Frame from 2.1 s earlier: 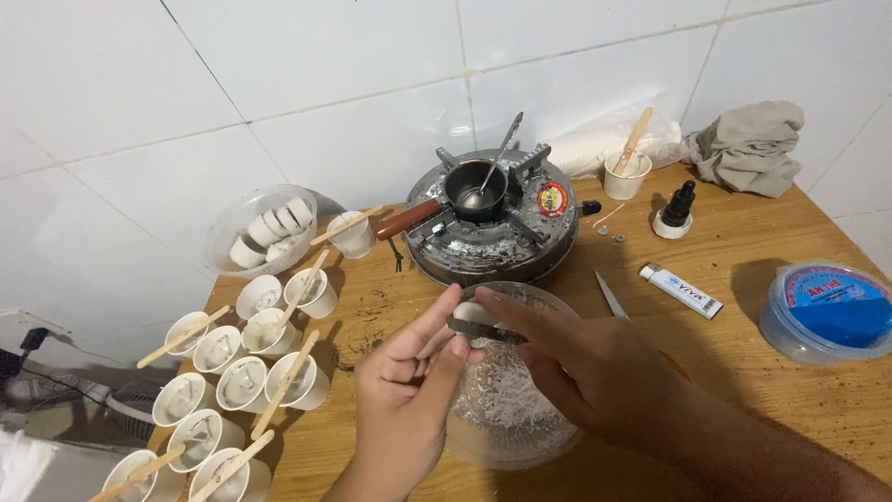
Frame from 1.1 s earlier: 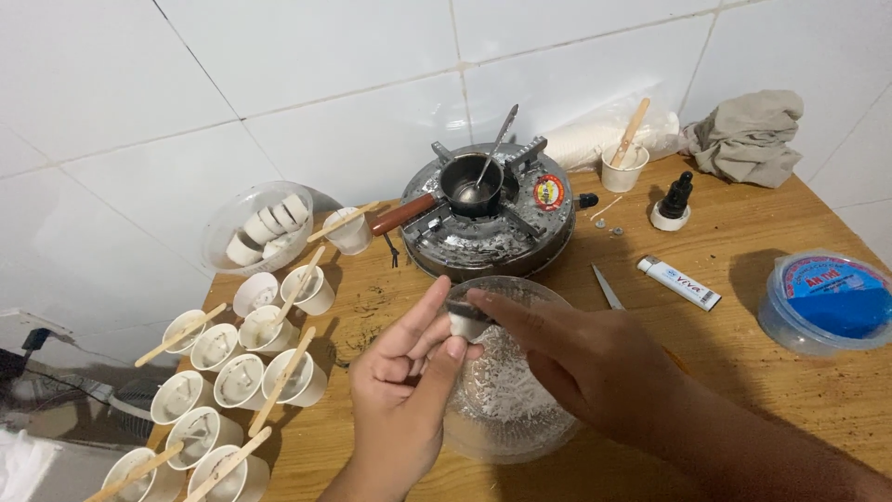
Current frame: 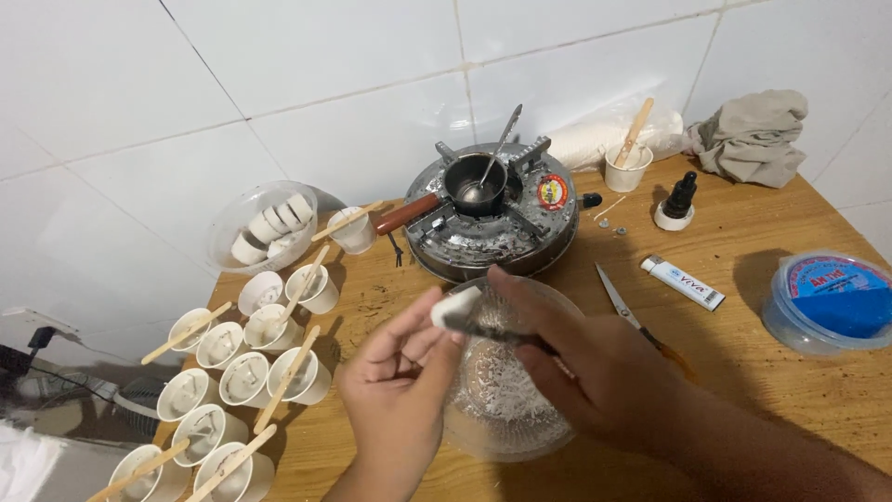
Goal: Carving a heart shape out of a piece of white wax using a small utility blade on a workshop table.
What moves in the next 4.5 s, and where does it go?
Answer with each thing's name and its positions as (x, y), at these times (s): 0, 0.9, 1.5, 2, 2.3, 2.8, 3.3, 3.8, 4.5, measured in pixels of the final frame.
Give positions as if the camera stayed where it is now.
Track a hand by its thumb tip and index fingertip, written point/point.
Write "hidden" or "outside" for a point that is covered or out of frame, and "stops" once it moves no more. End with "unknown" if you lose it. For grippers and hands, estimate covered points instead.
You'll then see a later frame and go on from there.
white wax heart: (456, 307) (481, 333) (479, 318) (458, 308) (460, 305) (454, 305) (458, 305) (453, 300) (460, 300)
small utility blade: (491, 332) (491, 310) (493, 330) (518, 278) (488, 329) (501, 313) (490, 318) (484, 321) (483, 326)
left hand: (465, 338)/(435, 291) (497, 364)/(468, 318) (491, 357)/(469, 309) (468, 340)/(447, 294) (471, 343)/(450, 298) (463, 335)/(443, 295) (466, 337)/(449, 297) (444, 323)/(441, 292) (454, 333)/(435, 280)
right hand: (525, 356)/(502, 274) (535, 343)/(494, 290) (525, 351)/(500, 286) (549, 319)/(526, 249) (519, 352)/(497, 279) (531, 341)/(513, 266) (523, 344)/(497, 311) (519, 347)/(493, 314) (518, 353)/(489, 318)

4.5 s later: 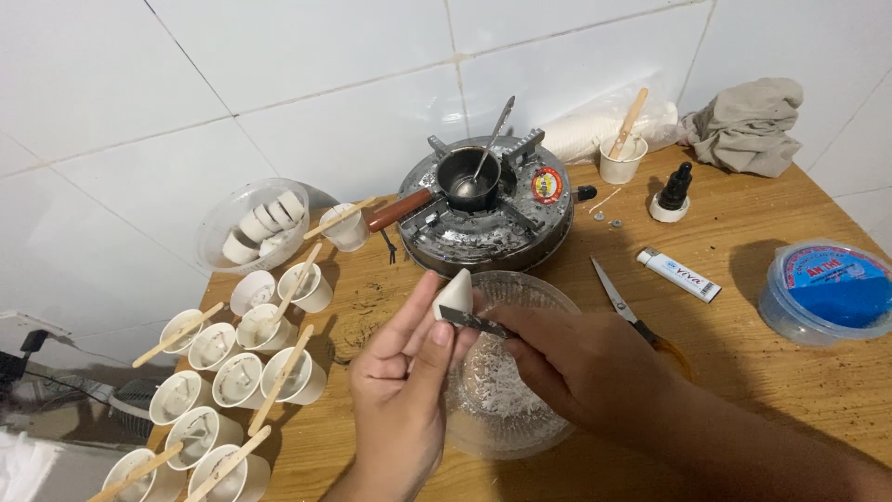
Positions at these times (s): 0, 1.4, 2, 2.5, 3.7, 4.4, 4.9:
white wax heart: (454, 297) (461, 308) (457, 315) (452, 314) (389, 349) (306, 389) (381, 356)
small utility blade: (478, 323) (478, 327) (486, 314) (483, 314) (615, 255) (611, 240) (580, 295)
clear plastic bowl with wax shavings: (503, 367) (503, 367) (503, 367) (503, 367) (500, 360) (424, 395) (511, 366)
orange-handled scissors: (637, 323) (637, 323) (637, 323) (637, 323) (637, 323) (637, 323) (672, 476)
left hand: (448, 331)/(429, 278) (449, 336)/(435, 297) (451, 337)/(435, 300) (447, 326)/(436, 289) (436, 357)/(397, 316) (351, 420)/(318, 361) (420, 380)/(392, 335)
right hand: (513, 350)/(483, 315) (512, 350)/(485, 310) (517, 344)/(494, 308) (518, 341)/(490, 307) (610, 258)/(638, 290) (666, 286)/(654, 281) (561, 321)/(584, 361)

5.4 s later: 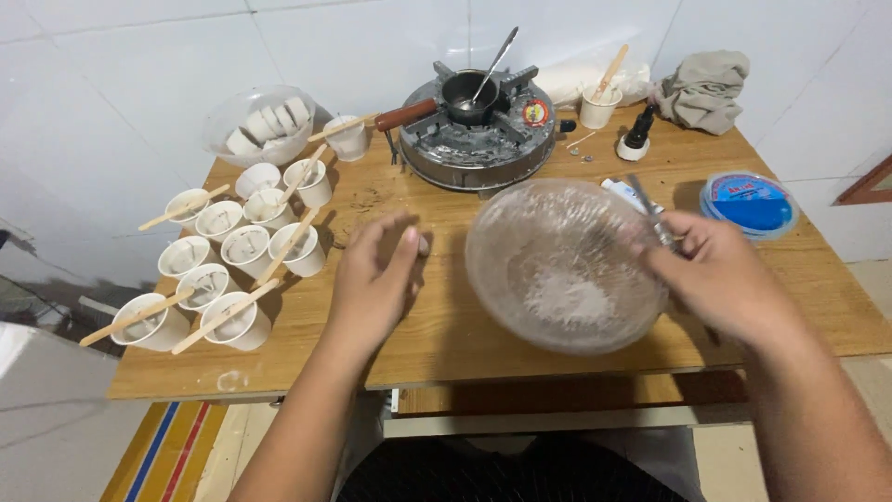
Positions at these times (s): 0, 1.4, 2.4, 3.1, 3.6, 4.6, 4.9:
small utility blade: (659, 227) (612, 262) (602, 209) (608, 186) (577, 245) (624, 290) (606, 329)
clear plastic bowl with wax shavings: (569, 266) (489, 482) (525, 443) stops
orange-handled scissors: hidden (589, 234) (614, 196) (611, 186) (641, 203) stops
white lighter: (627, 195) (627, 195) (627, 195) (633, 179) (643, 183) stops
left hand: (412, 233)/(415, 214) (406, 410)/(469, 447) (446, 425)/(413, 459) (443, 429)/(466, 416) (444, 421)/(463, 422) (444, 422)/(460, 402) (439, 423)/(459, 400)
right hand: (634, 249)/(617, 244) (613, 276)/(611, 270) (617, 237)/(606, 208) (647, 213)/(632, 212) (605, 251)/(582, 242) (659, 308)/(640, 287) (634, 342)/(604, 326)

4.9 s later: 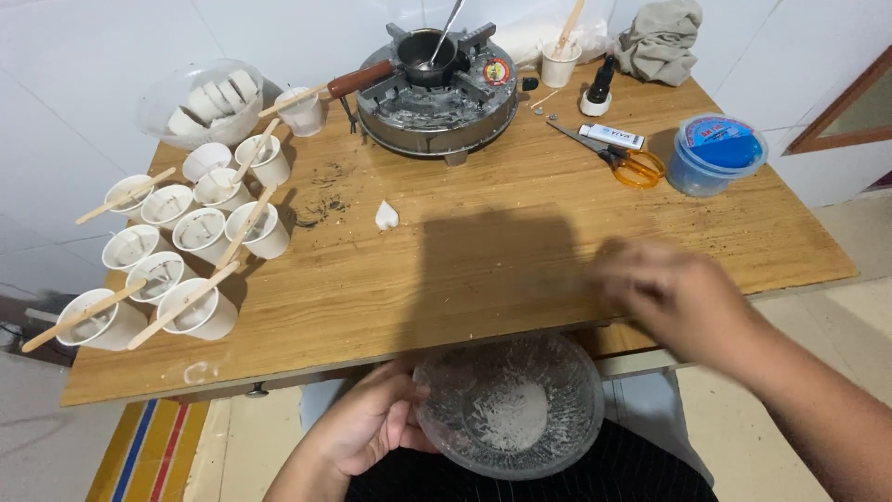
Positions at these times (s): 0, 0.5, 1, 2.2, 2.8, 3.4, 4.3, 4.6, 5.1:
white wax heart: (386, 216) (386, 216) (386, 216) (386, 216) (386, 216) (421, 196) (516, 184) (550, 179) (550, 179)
small utility blade: (585, 280) (525, 305) (519, 262) (553, 240) (469, 170) (419, 188) (464, 169) (451, 181) (428, 180)
clear plastic bowl with wax shavings: (509, 406) (484, 407) (479, 407) (496, 409) (471, 421) (462, 415) stops
left hand: (425, 392)/(444, 368) (402, 397)/(426, 369) (393, 400)/(416, 349) (411, 389)/(427, 378) (382, 410)/(382, 400) (374, 408)/(394, 380) (372, 398)/(375, 390) (369, 404)/(373, 398) (367, 402)/(378, 390)
right hand: (613, 290)/(583, 277) (552, 305)/(527, 295) (551, 261)/(528, 261) (578, 250)/(558, 235) (481, 185)/(471, 177) (416, 201)/(428, 207) (492, 181)/(468, 160) (474, 181)/(461, 177) (453, 178)/(433, 176)

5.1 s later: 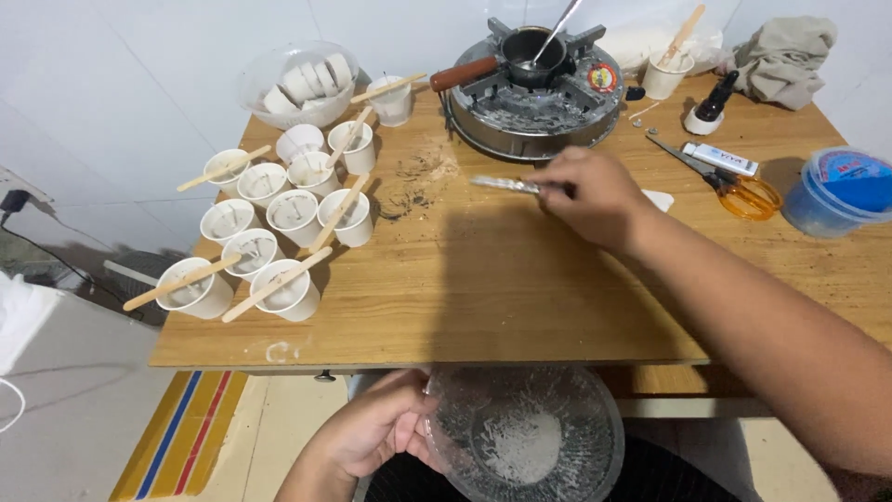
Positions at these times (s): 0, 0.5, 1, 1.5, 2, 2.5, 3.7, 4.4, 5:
small utility blade: (517, 185) (514, 236) (462, 196) (475, 202) (505, 285) (552, 331) (601, 385) (617, 361) (498, 237)
clear plastic bowl with wax shavings: (525, 438) (522, 430) (526, 432) (528, 430) (527, 432) (532, 433) (574, 441) (582, 448) (523, 437)
left hand: (435, 405)/(444, 393) (430, 407)/(442, 388) (435, 405)/(439, 400) (437, 402)/(446, 389) (437, 406)/(455, 389) (443, 405)/(447, 398) (478, 416)/(499, 397) (483, 420)/(513, 395) (432, 417)/(462, 373)
right hand: (545, 187)/(522, 182) (537, 239)/(509, 238) (492, 193)/(469, 191) (502, 195)/(484, 196) (539, 265)/(511, 268) (584, 315)/(553, 323) (651, 387)/(619, 377) (657, 369)/(624, 356) (529, 247)/(501, 237)

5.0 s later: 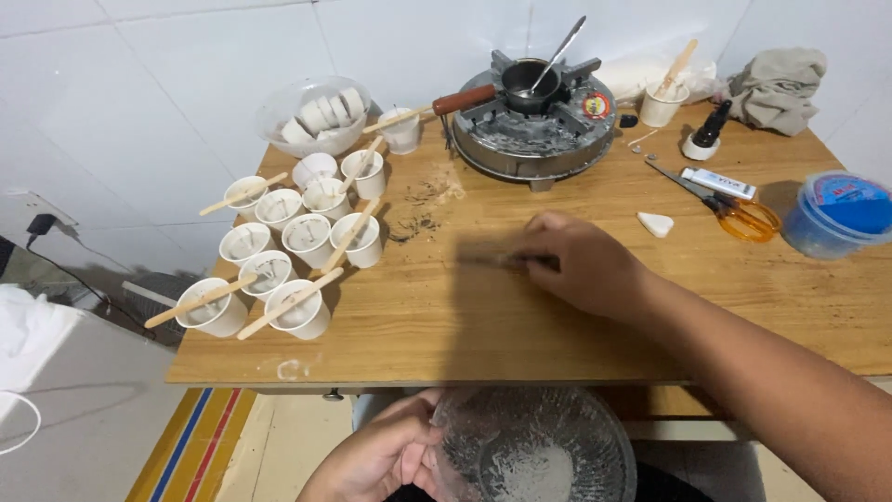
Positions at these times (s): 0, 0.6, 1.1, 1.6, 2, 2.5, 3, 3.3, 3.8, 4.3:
small utility blade: (505, 258) (529, 386) (545, 215) (567, 380) (589, 207) (595, 392) (707, 366) (704, 266) (668, 178) (639, 183)
clear plastic bowl with wax shavings: (532, 459) (523, 457) (542, 464) (545, 456) (569, 456) (566, 449) (635, 478) (610, 344) (616, 241) (616, 241)
left hand: (441, 437)/(470, 394) (431, 438)/(458, 396) (450, 440)/(477, 399) (453, 436)/(472, 411) (475, 440)/(482, 419) (468, 435)/(477, 423) (510, 474)/(578, 425) (506, 337)/(531, 292) (506, 202)/(525, 169) (646, 162)/(633, 190)
right hand: (535, 269)/(508, 259) (570, 377)/(535, 379) (576, 224)/(554, 214) (609, 375)/(588, 375) (616, 216)/(601, 205) (635, 383)/(605, 390) (725, 382)/(695, 360) (753, 286)/(721, 255) (675, 236)/(671, 216) (643, 233)/(642, 228)

